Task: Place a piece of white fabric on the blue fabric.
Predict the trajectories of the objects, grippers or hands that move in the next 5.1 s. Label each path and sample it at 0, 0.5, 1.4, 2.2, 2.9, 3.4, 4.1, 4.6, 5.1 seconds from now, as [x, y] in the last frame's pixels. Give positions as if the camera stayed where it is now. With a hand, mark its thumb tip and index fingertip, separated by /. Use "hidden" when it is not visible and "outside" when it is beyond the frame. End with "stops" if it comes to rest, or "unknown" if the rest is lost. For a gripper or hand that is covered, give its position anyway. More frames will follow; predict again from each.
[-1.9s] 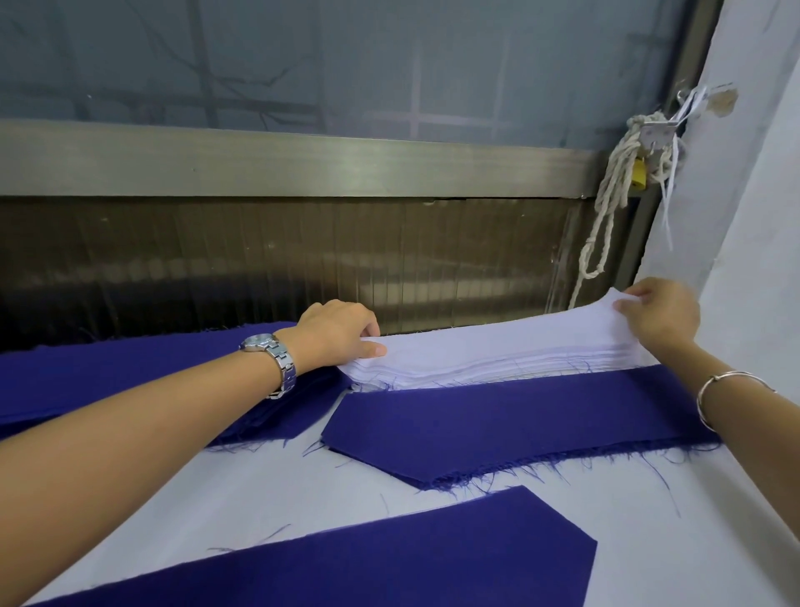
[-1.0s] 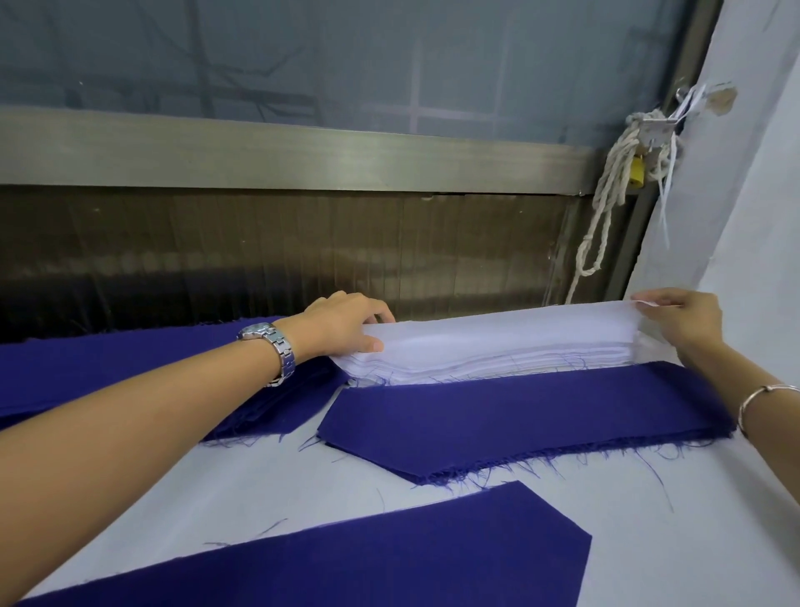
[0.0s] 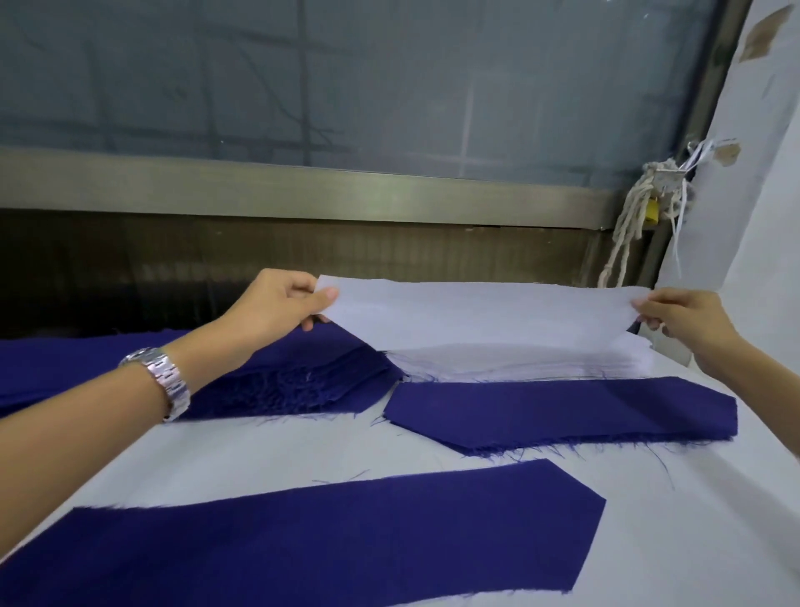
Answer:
white fabric piece: [485, 317] [380, 438] [362, 519] [356, 524] [354, 520] [354, 524] [356, 541] [392, 530] [404, 532]
left hand: [336, 286]/[330, 311] [131, 446]/[78, 489] [67, 560]/[22, 575] [77, 546]/outside [62, 552]/outside [72, 554]/outside [61, 566]/outside unknown
right hand: [631, 302]/[630, 308] [564, 411]/[584, 425] [563, 484]/[582, 488] [557, 494]/[574, 485] [566, 490]/[576, 483] [560, 465]/[578, 483] [571, 491]/[583, 489] [607, 485]/[623, 488] [621, 448]/[627, 458]

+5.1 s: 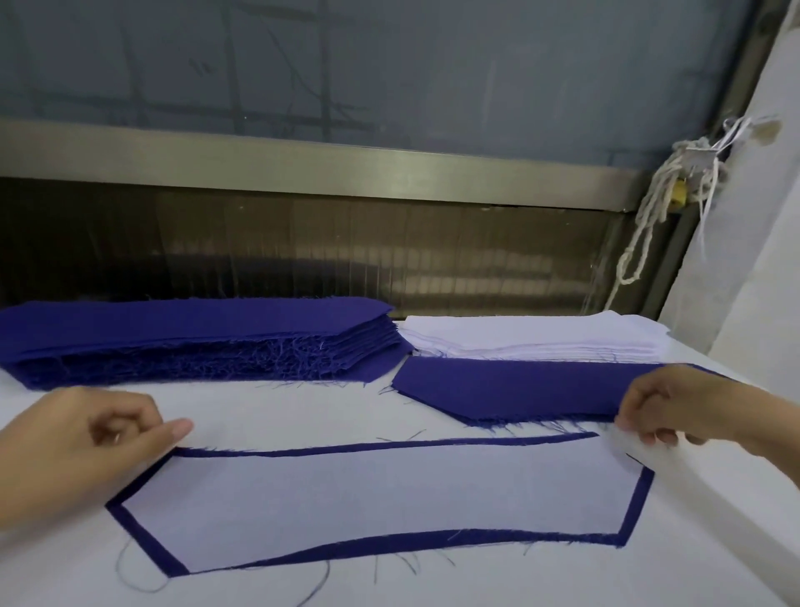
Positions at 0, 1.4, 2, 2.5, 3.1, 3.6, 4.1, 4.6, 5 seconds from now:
white fabric piece: [531, 332] [536, 332] [539, 329] [547, 302] [509, 314] [423, 446] [413, 489] stops
left hand: [173, 428]/[149, 444] [443, 313]/[437, 317] [443, 319]/[447, 308] [446, 273]/[444, 278] [365, 274]/[360, 293] [209, 420]/[204, 440] [197, 478]/[140, 487] [204, 474]/[141, 492] [206, 462]/[158, 486]
right hand: [626, 428]/[630, 437] [653, 318]/[645, 324] [661, 321]/[656, 318] [679, 306]/[675, 303] [667, 305]/[670, 307] [618, 422]/[646, 422] [607, 448]/[628, 444] [607, 458]/[616, 449] [612, 461]/[620, 449]

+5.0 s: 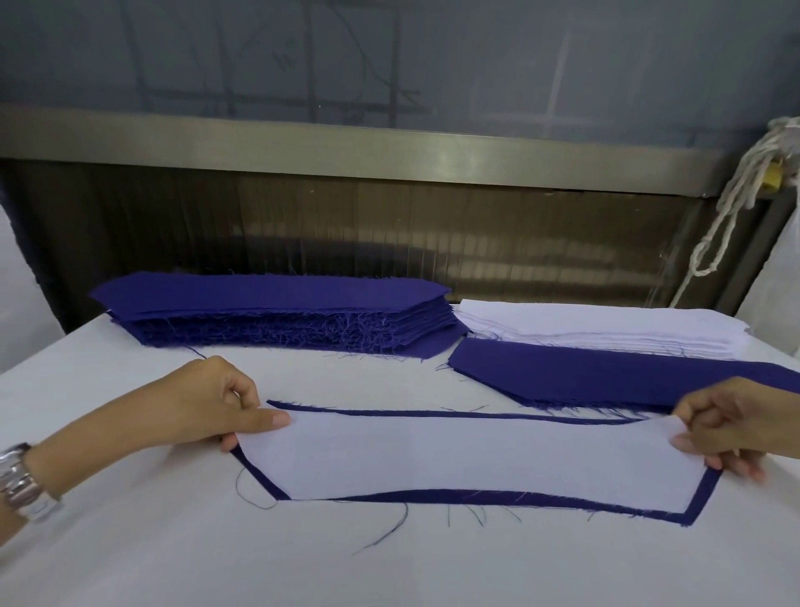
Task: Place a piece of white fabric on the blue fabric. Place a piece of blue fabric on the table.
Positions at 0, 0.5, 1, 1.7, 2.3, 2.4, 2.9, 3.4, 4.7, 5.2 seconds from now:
white fabric piece: [472, 456] [472, 454] [434, 449] [434, 449] [434, 449] [434, 449] [434, 449] [434, 449] hidden hidden
blue fabric piece: [272, 293] [272, 293] [272, 293] [292, 287] [293, 284] [295, 282] [296, 276] [296, 253] [482, 453] [483, 449]
left hand: [290, 414]/[249, 431] [285, 408]/[227, 431] [229, 276]/[219, 284] [173, 274]/[173, 273] [176, 279]/[177, 274] [175, 279]/[177, 273] [177, 280]/[196, 270] [159, 226]/[148, 224] [287, 409]/[242, 418] [286, 409]/[231, 410]
right hand: [674, 453]/[683, 444] [681, 457]/[706, 442] [569, 362]/[590, 368] [420, 282]/[425, 287] [426, 270]/[432, 255] [427, 269]/[431, 259] [434, 269]/[439, 270] [466, 251]/[466, 248] [676, 435]/[680, 437] [677, 442]/[690, 439]

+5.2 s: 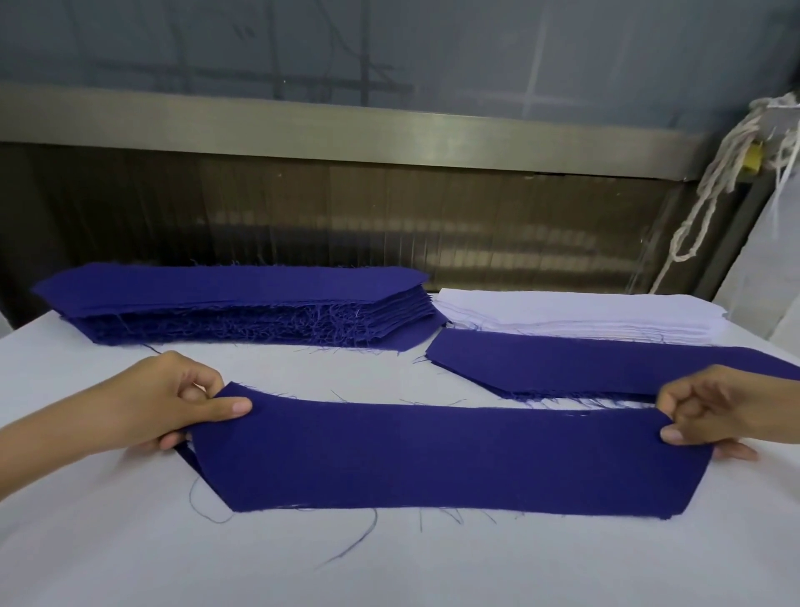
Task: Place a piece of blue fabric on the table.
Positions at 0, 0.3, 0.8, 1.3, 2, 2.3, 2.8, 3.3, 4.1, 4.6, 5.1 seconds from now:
blue fabric piece: [450, 457] [447, 455] [443, 455] [442, 455] [450, 457] [445, 458] [498, 372] [614, 340] [615, 362] [606, 362] [580, 359]
left hand: [250, 409]/[188, 412] [252, 408]/[191, 416] [241, 413]/[186, 418] [230, 430]/[206, 409] [245, 418]/[250, 416] [228, 433]/[239, 428] [288, 365]/[294, 357] [454, 320]/[448, 330] [461, 339]/[446, 351] [442, 347]/[420, 365] [307, 268]/[300, 275]
right hand: [656, 430]/[669, 427] [654, 422]/[663, 427] [653, 432]/[670, 428] [662, 430]/[655, 422] [651, 434]/[635, 412] [648, 428]/[623, 428] [712, 371]/[692, 377] [787, 343]/outside [798, 364]/outside [793, 372]/outside [599, 301]/[596, 301]

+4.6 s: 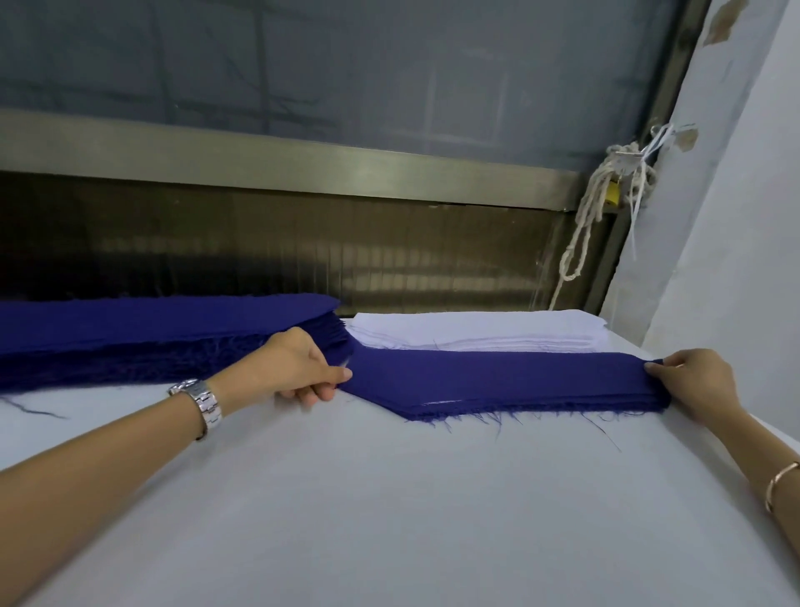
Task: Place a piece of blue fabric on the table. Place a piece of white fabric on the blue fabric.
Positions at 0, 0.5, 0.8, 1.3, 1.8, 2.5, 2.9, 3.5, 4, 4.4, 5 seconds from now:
blue fabric piece: [131, 320] [131, 320] [131, 320] [168, 319] [174, 312] [204, 294] [317, 406] [352, 485] [349, 487] [350, 494] [350, 494]
left hand: [352, 372]/[330, 393] [200, 299]/[194, 307] [73, 304]/[81, 301] [53, 314]/[62, 301] [53, 316]/[70, 285] outside [83, 374]/[102, 392] [132, 466]/[79, 453] [137, 440]/[90, 432] [303, 335]/[303, 332] [380, 306]/[378, 309]
right hand: [654, 372]/[669, 392] [497, 320]/[495, 319] [380, 299]/[372, 308] [310, 293]/[318, 277] [323, 283]/[320, 279] [386, 274]/[386, 269] [507, 380]/[527, 381] [540, 436]/[567, 431] [548, 437]/[572, 433] [582, 322]/[587, 337] [582, 310]/[593, 324]

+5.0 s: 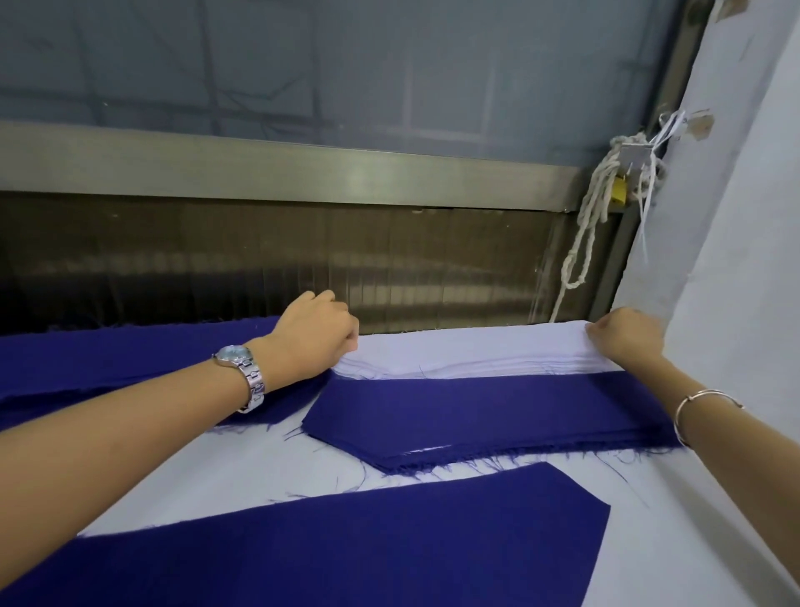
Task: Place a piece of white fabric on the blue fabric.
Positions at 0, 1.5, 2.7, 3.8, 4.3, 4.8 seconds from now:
white fabric piece: [475, 345] [476, 343] [481, 309] [314, 565] stops
left hand: [360, 327]/[359, 329] [361, 340]/[358, 326] [346, 282]/[344, 288] [8, 571]/outside outside [24, 582]/outside
right hand: [590, 321]/[602, 337] [595, 316]/[604, 316] [635, 297]/[645, 298] [565, 485]/[593, 480] stops

